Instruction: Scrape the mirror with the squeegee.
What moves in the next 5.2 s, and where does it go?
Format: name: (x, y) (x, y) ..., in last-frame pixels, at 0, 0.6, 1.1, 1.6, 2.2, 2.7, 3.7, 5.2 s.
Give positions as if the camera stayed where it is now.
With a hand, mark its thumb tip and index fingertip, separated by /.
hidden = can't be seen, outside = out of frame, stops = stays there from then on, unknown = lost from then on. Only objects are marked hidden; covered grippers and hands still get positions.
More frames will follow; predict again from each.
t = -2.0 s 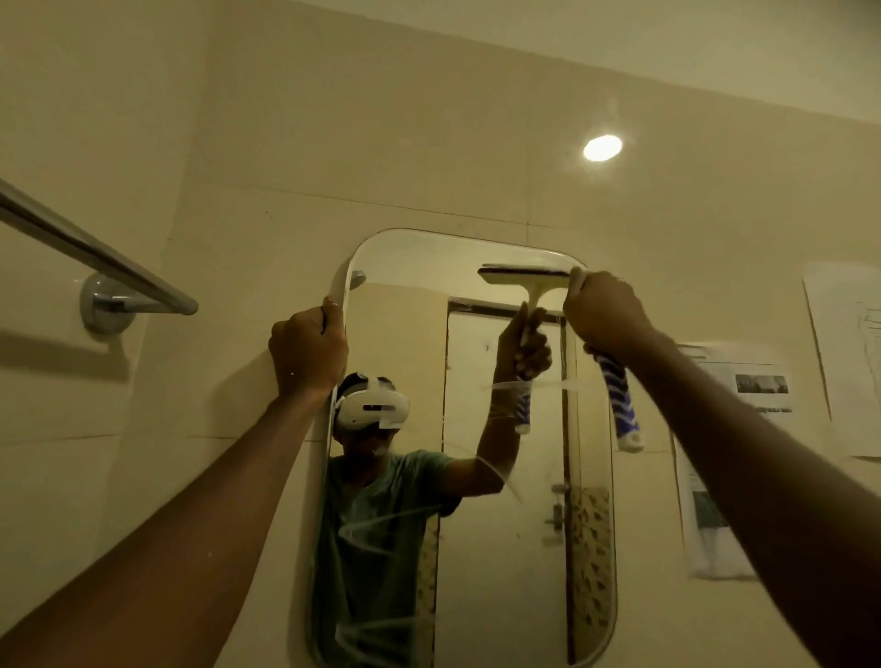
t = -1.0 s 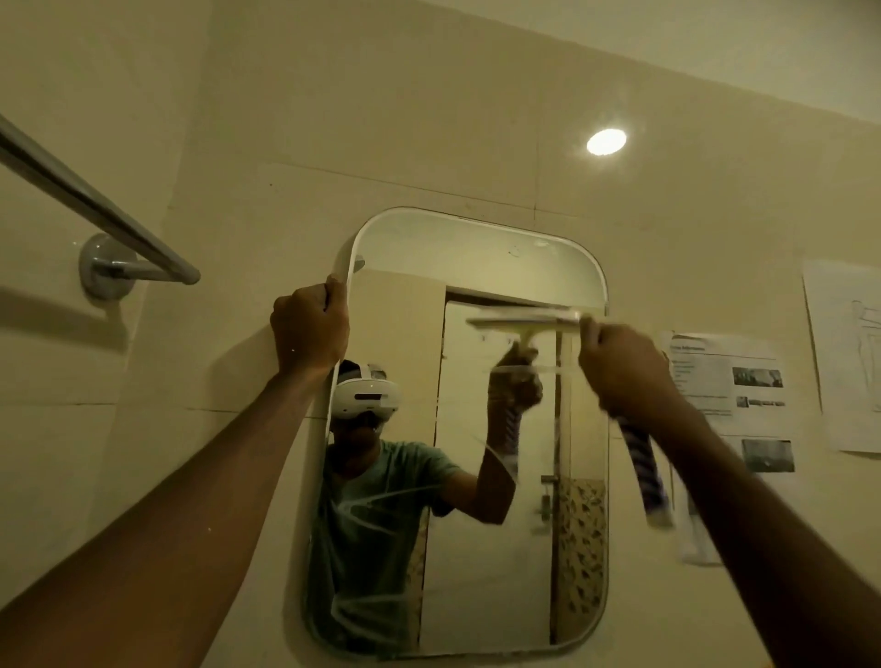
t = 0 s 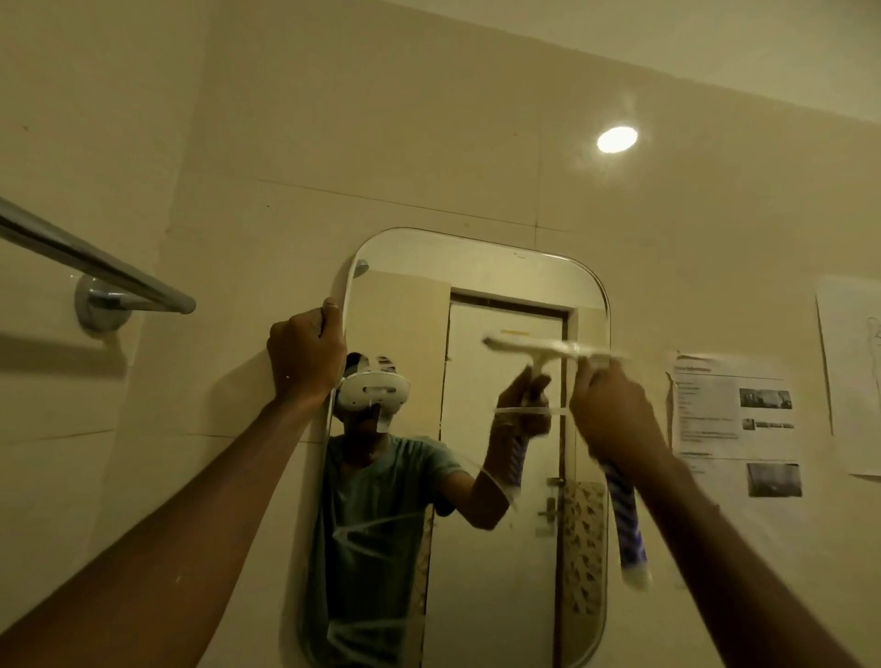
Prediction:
white squeegee with blue striped handle: (606, 434) (564, 388) (521, 306) (492, 349) (488, 403) (526, 443) (579, 606) (421, 520)
left hand: (326, 302)/(333, 345) (330, 301)/(334, 345) (317, 290)/(335, 340) (308, 295)/(337, 332) (307, 298)/(342, 328) (305, 301)/(340, 328) (316, 345)/(323, 382) (308, 339)/(336, 365)
right hand: (577, 364)/(570, 399) (534, 314)/(530, 354) (488, 245)/(494, 269) (459, 285)/(467, 311) (445, 329)/(452, 365) (496, 361)/(491, 407) (559, 532)/(545, 575) (393, 455)/(389, 482)

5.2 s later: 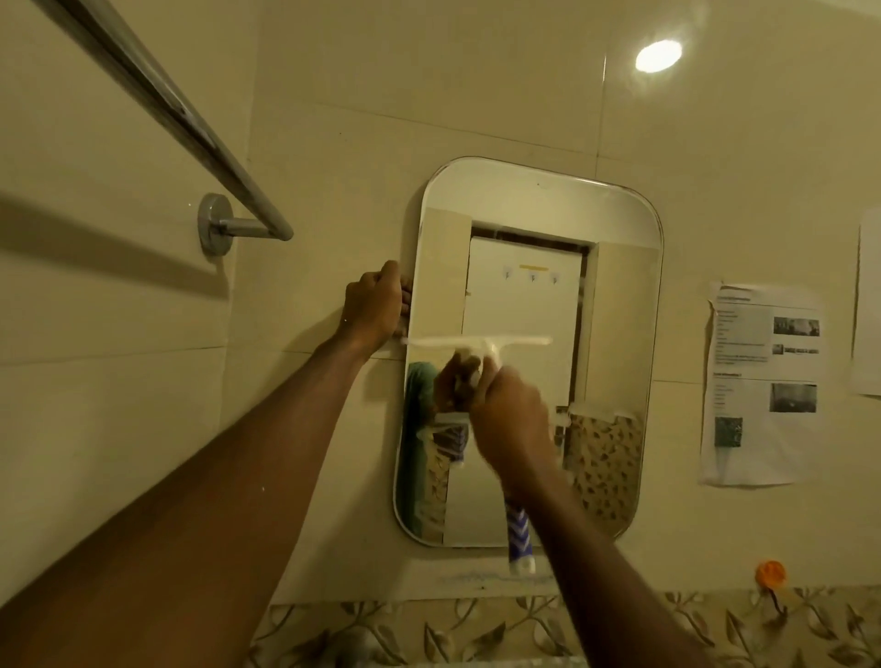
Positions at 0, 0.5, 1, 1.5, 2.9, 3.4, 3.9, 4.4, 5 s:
white squeegee with blue striped handle: (502, 420) (583, 415) (631, 424) (645, 446) (634, 276) (601, 286) (567, 423) (566, 488) (623, 498)
left hand: (391, 266)/(413, 291) (409, 289)/(410, 316) (410, 329)/(404, 358) (410, 330)/(403, 358) (418, 220)/(415, 238) (421, 219)/(416, 240) (406, 220)/(410, 260) (407, 273)/(408, 305) (408, 280)/(409, 312)
right hand: (475, 368)/(473, 390) (565, 348)/(553, 389) (615, 360)/(602, 399) (630, 391)/(617, 427) (611, 200)/(603, 245) (576, 222)/(572, 256) (531, 358)/(532, 395) (547, 430)/(538, 467) (602, 438)/(590, 473)

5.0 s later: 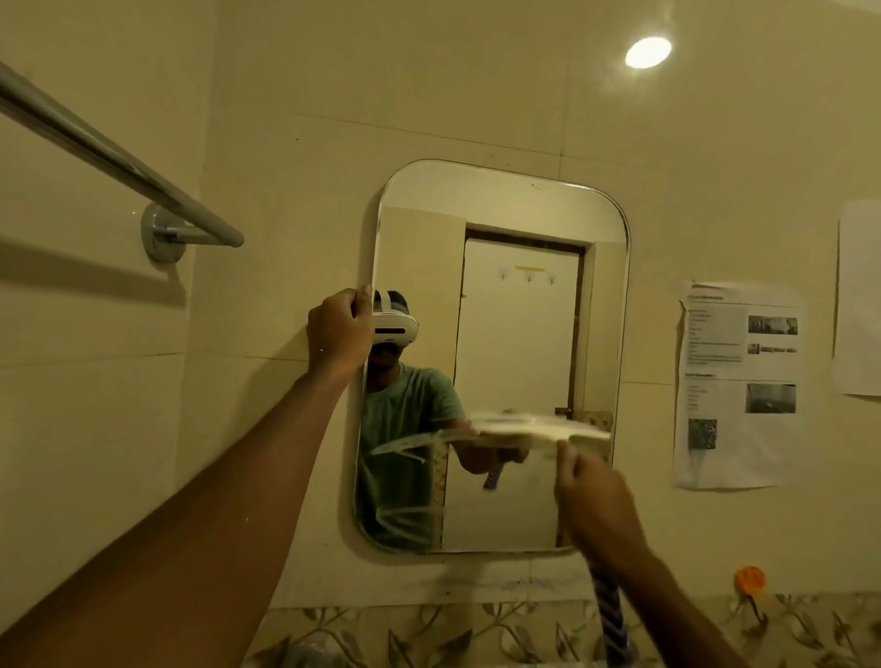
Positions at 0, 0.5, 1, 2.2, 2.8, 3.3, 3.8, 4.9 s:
white squeegee with blue striped handle: (581, 503) (580, 504) (472, 486) (584, 568) (486, 595) (443, 567) (531, 541) (555, 601)
left hand: (365, 284)/(368, 316) (361, 284)/(363, 320) (361, 294)/(362, 331) (357, 355)/(360, 377) (355, 356)/(358, 385) (353, 354)/(364, 383) (357, 367)/(365, 380) (356, 371)/(364, 387)
right hand: (561, 442)/(550, 478) (570, 452)/(555, 487) (456, 422)/(448, 456) (582, 511)/(566, 550) (477, 534)/(464, 576) (429, 514)/(423, 539) (528, 487)/(510, 522) (555, 539)/(538, 582)

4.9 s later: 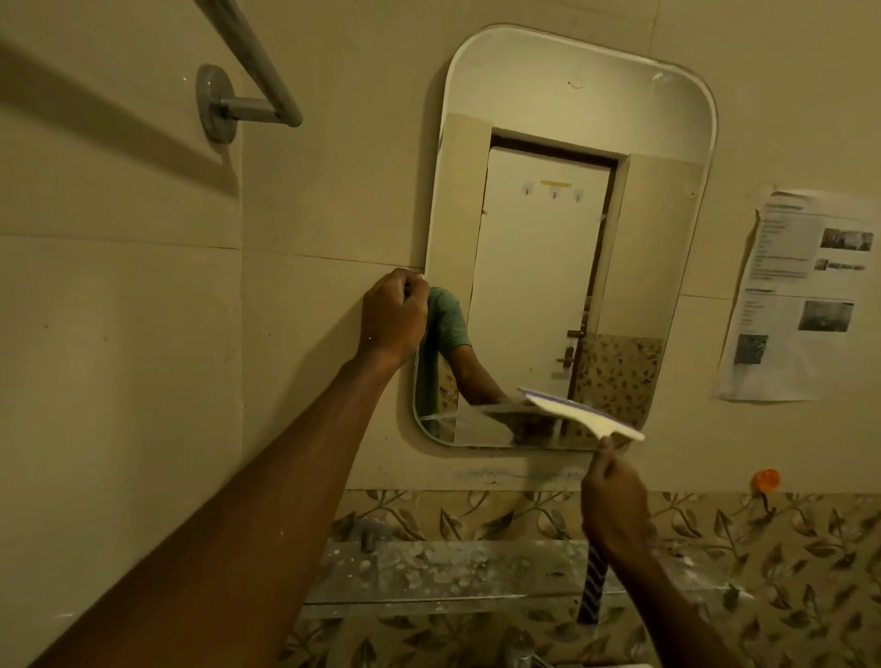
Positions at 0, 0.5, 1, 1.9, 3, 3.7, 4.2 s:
white squeegee with blue striped handle: (602, 489) (635, 308) (609, 436) (537, 501) (536, 480) (586, 477) (569, 459)
left hand: (416, 274)/(424, 291) (416, 228)/(421, 280) (417, 254)/(424, 298) (414, 276)/(421, 304) (412, 324)/(416, 356) (413, 326)/(417, 358) (405, 326)/(411, 353)
right hand: (606, 438)/(585, 474) (634, 248)/(610, 292) (605, 383)/(581, 413) (536, 454)/(517, 494) (503, 465)/(514, 490) (575, 454)/(587, 496) (565, 440)/(572, 475)

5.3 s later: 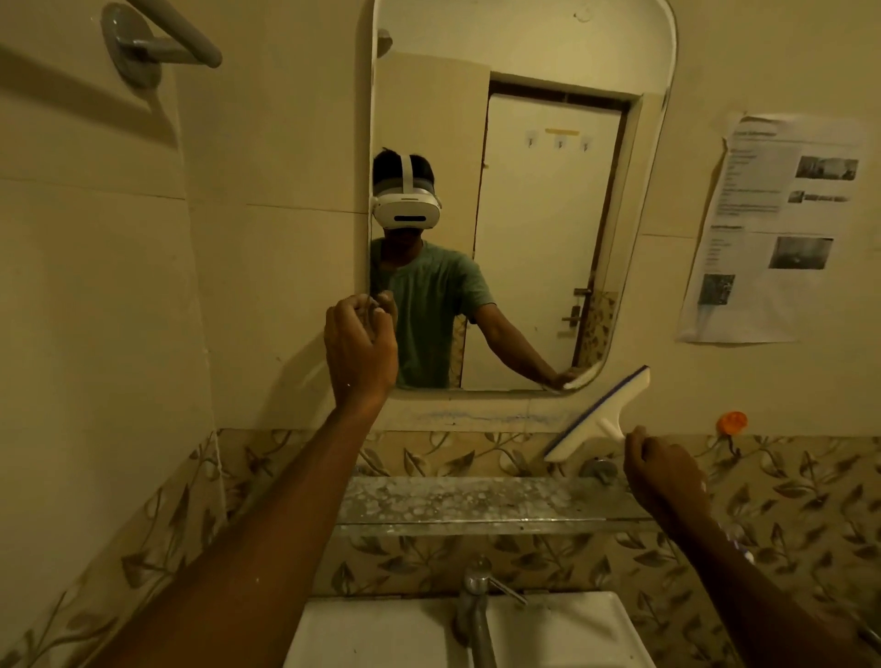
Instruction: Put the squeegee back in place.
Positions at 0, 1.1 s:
white squeegee with blue striped handle: (640, 452) outside
left hand: (377, 309)/(371, 305) outside
right hand: (623, 447)/(632, 456) outside

